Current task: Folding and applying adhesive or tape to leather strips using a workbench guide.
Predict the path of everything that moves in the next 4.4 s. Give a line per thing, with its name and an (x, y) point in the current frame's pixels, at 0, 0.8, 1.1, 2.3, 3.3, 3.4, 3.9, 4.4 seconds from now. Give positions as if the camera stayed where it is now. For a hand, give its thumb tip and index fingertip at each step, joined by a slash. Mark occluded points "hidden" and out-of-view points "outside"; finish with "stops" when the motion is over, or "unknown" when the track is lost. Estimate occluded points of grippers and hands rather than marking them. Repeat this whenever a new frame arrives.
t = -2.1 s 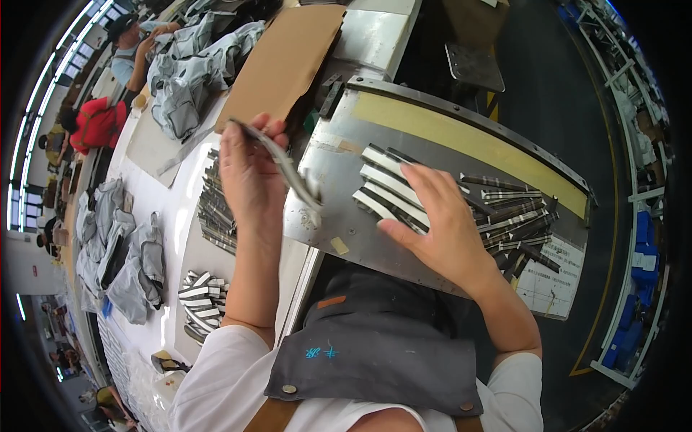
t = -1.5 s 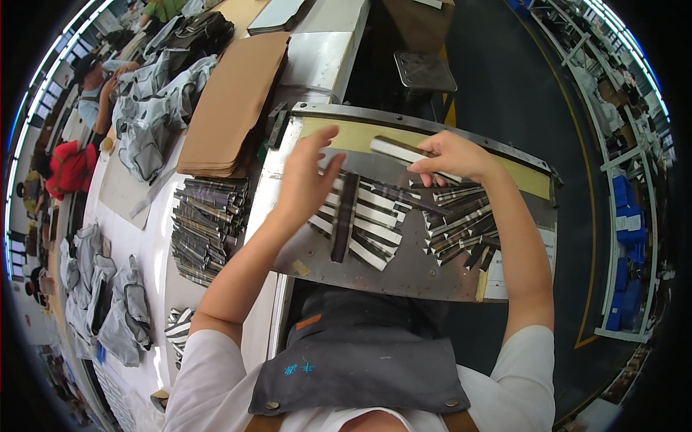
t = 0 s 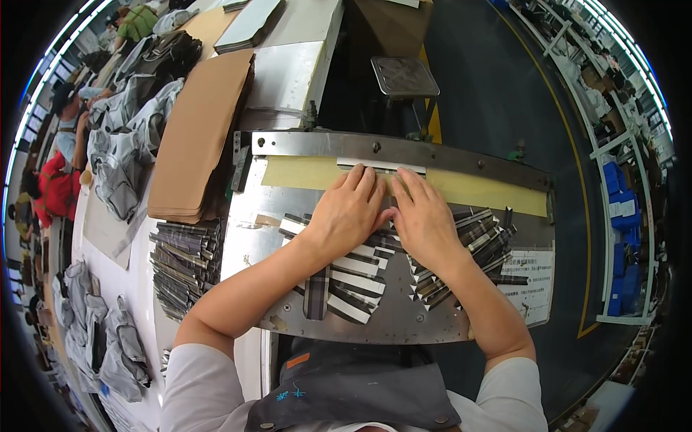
plaid strip with white backing: (317, 283) (317, 283) (317, 283) (314, 275) (381, 161) (381, 160) (379, 165) (387, 170)
plaid strip with white backing: (382, 166) (396, 179) (390, 160) hidden hidden hidden hidden hidden
left hand: (388, 212)/(380, 178) (388, 223)/(388, 205) (390, 208)/(385, 173) (305, 247)/(342, 245) (381, 199)/(381, 178) (385, 200)/(385, 173) (387, 209)/(382, 178) (390, 210)/(388, 179)
right hand: (395, 211)/(396, 180) (407, 207)/(401, 177) (406, 205)/(403, 175) (370, 247)/(362, 233) (398, 201)/(399, 172) (398, 199)/(400, 169) (408, 191)/(408, 167) (425, 174)/(426, 171)

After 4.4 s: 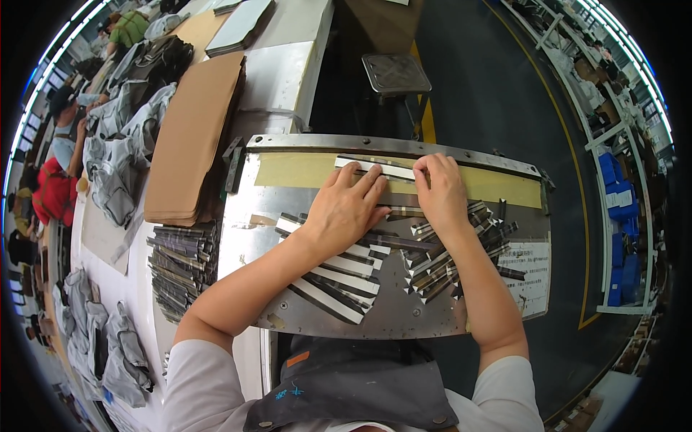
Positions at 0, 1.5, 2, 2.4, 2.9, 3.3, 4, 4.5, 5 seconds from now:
plaid strip with white backing: (327, 301) (327, 301) (327, 301) (327, 301) (327, 301) (327, 301) (334, 300) (361, 177) (375, 159)
left hand: (383, 209)/(380, 179) (386, 209)/(375, 173) (377, 210)/(376, 188) (390, 214)/(382, 170) (392, 217)/(382, 174) (387, 212)/(379, 177) (308, 297)/(327, 286) (361, 190)/(362, 166) (388, 207)/(372, 164)
right hand: (417, 172)/(419, 169) (394, 206)/(392, 177) (396, 208)/(387, 177) (395, 203)/(394, 172) (395, 203)/(394, 173) (392, 205)/(386, 174) (359, 267)/(346, 254) (389, 206)/(383, 192) (393, 199)/(393, 169)

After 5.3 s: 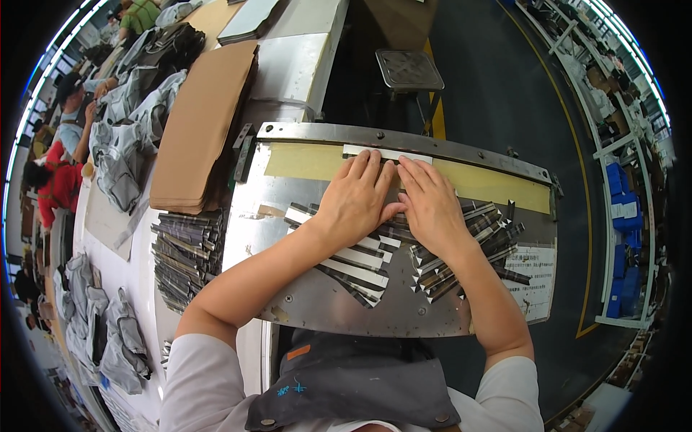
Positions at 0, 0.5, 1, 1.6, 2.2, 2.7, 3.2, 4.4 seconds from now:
plaid strip with white backing: (388, 154) (387, 162) (394, 173) (386, 155) (387, 163) (389, 155) (389, 156) hidden
left hand: (400, 205)/(390, 160) (400, 209)/(384, 165) (399, 215)/(392, 194) (400, 209)/(389, 165) (401, 213)/(390, 174) (400, 209)/(388, 169) (400, 208)/(389, 167) (330, 282)/(349, 257)
right hand: (403, 197)/(403, 167) (405, 202)/(403, 171) (411, 204)/(399, 173) (407, 200)/(401, 170) (425, 174)/(424, 162) (430, 166)/(426, 157) (404, 198)/(401, 169) (377, 257)/(369, 240)

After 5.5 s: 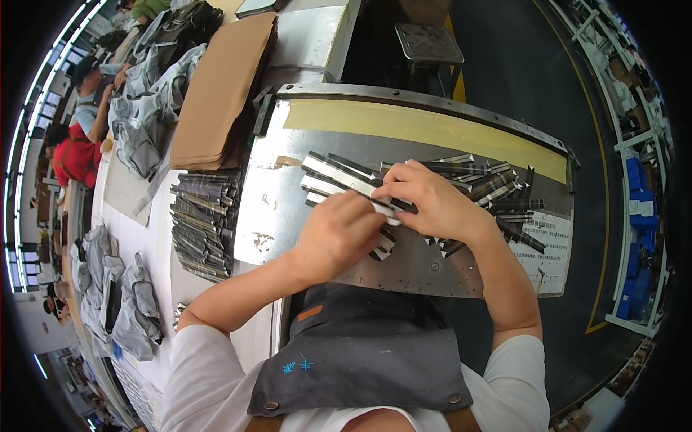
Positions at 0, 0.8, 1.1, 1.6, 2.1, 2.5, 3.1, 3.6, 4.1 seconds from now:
plaid strip with white backing: (344, 216) (269, 154) (251, 140) (235, 153) (325, 172) stops
plaid strip with white backing: hidden (348, 196) (368, 187) (401, 139) (407, 124) (405, 115) (404, 115) (402, 136) (406, 112)
left hand: (370, 229)/(381, 219) (232, 152)/(235, 146) (212, 144)/(212, 130) (168, 149)/(170, 137) (415, 169)/(402, 128) (416, 157)/(399, 118) (418, 164)/(406, 126) (419, 167)/(410, 137) (412, 158)/(408, 127)
right hand: (399, 215)/(380, 198) (367, 213)/(360, 189) (367, 202)/(359, 174) (432, 125)/(419, 133) (433, 148)/(423, 133) (421, 153)/(419, 127) (422, 157)/(421, 128) (438, 155)/(428, 127) (432, 157)/(428, 125)

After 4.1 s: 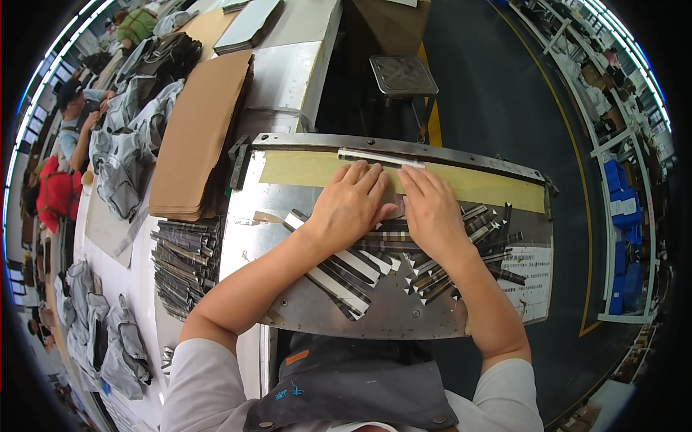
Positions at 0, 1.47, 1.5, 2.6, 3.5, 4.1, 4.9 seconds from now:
plaid strip with white backing: (299, 224) (303, 234) (287, 208) (369, 161) (376, 177) (371, 160) hidden
plaid strip with white backing: (382, 160) (414, 209) (414, 209) hidden hidden hidden hidden
left hand: (389, 204)/(384, 174) (309, 229)/(312, 222) (295, 210)/(294, 206) (376, 199)/(373, 168) (384, 216)/(375, 203) (385, 208)/(380, 173) (336, 267)/(346, 248)
right hand: (408, 202)/(404, 171) (373, 272)/(361, 254) (372, 271)/(360, 253) (393, 204)/(392, 174) (398, 210)/(383, 180) (395, 202)/(390, 173) (380, 232)/(371, 223)

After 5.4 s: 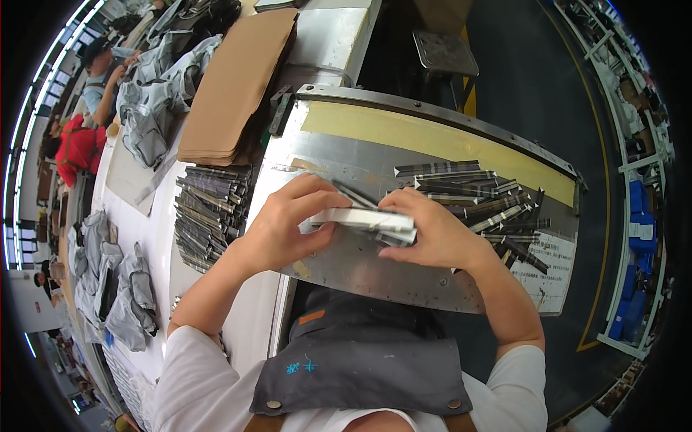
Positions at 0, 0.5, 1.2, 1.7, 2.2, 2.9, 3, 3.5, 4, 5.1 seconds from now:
plaid strip with white backing: (365, 219) (385, 211) (390, 181) (425, 133) (421, 124) (421, 130) (421, 130) (419, 145) (418, 123) hidden
plaid strip with white backing: (373, 233) (383, 222) (377, 223) stops
left hand: (329, 225)/(345, 204) (377, 214)/(380, 197) (374, 178)/(381, 174) (391, 179)/(393, 153) (421, 168)/(415, 132) (425, 178)/(421, 140) (424, 177)/(422, 139) (420, 182)/(418, 165) (425, 178)/(424, 137) (350, 229)/(365, 203)
right hand: (388, 245)/(379, 221) (379, 227)/(377, 214) (414, 183)/(393, 191) (459, 138)/(450, 147) (436, 164)/(438, 136) (433, 169)/(434, 140) (434, 169)/(435, 144) (440, 176)/(430, 143) unknown

